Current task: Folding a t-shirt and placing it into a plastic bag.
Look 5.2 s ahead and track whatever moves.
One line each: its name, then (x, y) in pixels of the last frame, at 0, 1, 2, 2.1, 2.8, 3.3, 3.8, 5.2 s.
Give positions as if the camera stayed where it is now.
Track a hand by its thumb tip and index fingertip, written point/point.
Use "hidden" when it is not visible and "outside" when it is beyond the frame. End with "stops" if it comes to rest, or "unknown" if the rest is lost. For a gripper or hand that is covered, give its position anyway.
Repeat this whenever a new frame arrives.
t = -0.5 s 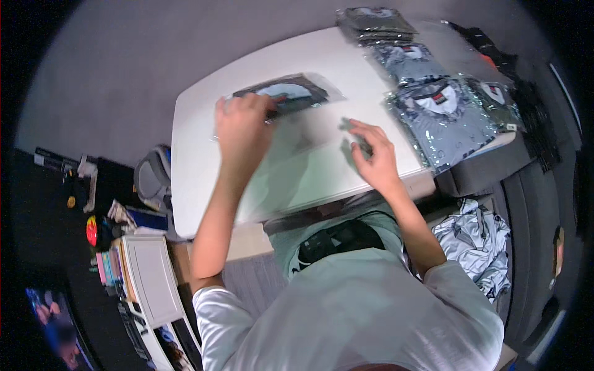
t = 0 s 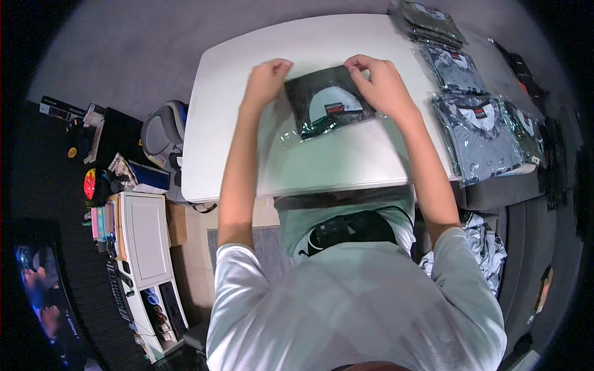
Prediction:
dark olive t-shirt in clear plastic bag: (328, 100) (336, 124) (356, 122) (354, 123) (352, 125) (341, 77) (300, 130) (310, 130)
left hand: (289, 66)/(288, 67) (309, 79)/(306, 78) (316, 82)/(311, 79) (324, 80)/(322, 75) (329, 89)/(329, 89) (299, 69)/(308, 62) (250, 73)/(259, 74) (284, 102)/(278, 100)
right hand: (360, 72)/(355, 65) (359, 126)/(376, 107) (343, 193)/(329, 181) (349, 187)/(335, 174) (369, 153)/(357, 156) (343, 121)/(349, 98) (335, 168)/(341, 125) (342, 84)/(346, 79)

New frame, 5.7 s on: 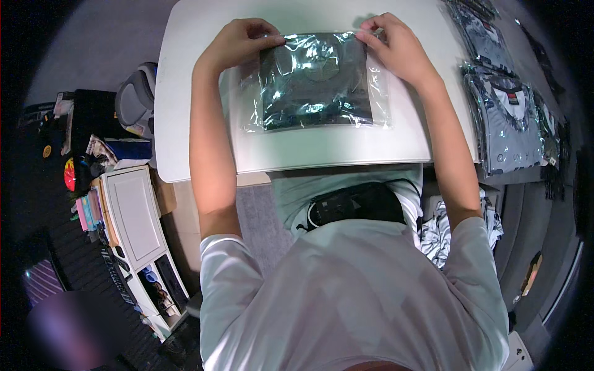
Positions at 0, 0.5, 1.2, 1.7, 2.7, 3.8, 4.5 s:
dark olive t-shirt in clear plastic bag: (315, 80) (310, 75) (464, 65) (574, 149) (545, 126) (540, 124) (540, 124)
left hand: (281, 43)/(274, 38) (273, 44)/(270, 37) (245, 15)/(254, 20) (251, 20)/(256, 22) (254, 26)/(255, 24) (253, 31)/(255, 23) (263, 21)/(269, 16)
right hand: (361, 33)/(365, 28) (308, 116)/(303, 90) (500, 69)/(470, 49) unknown

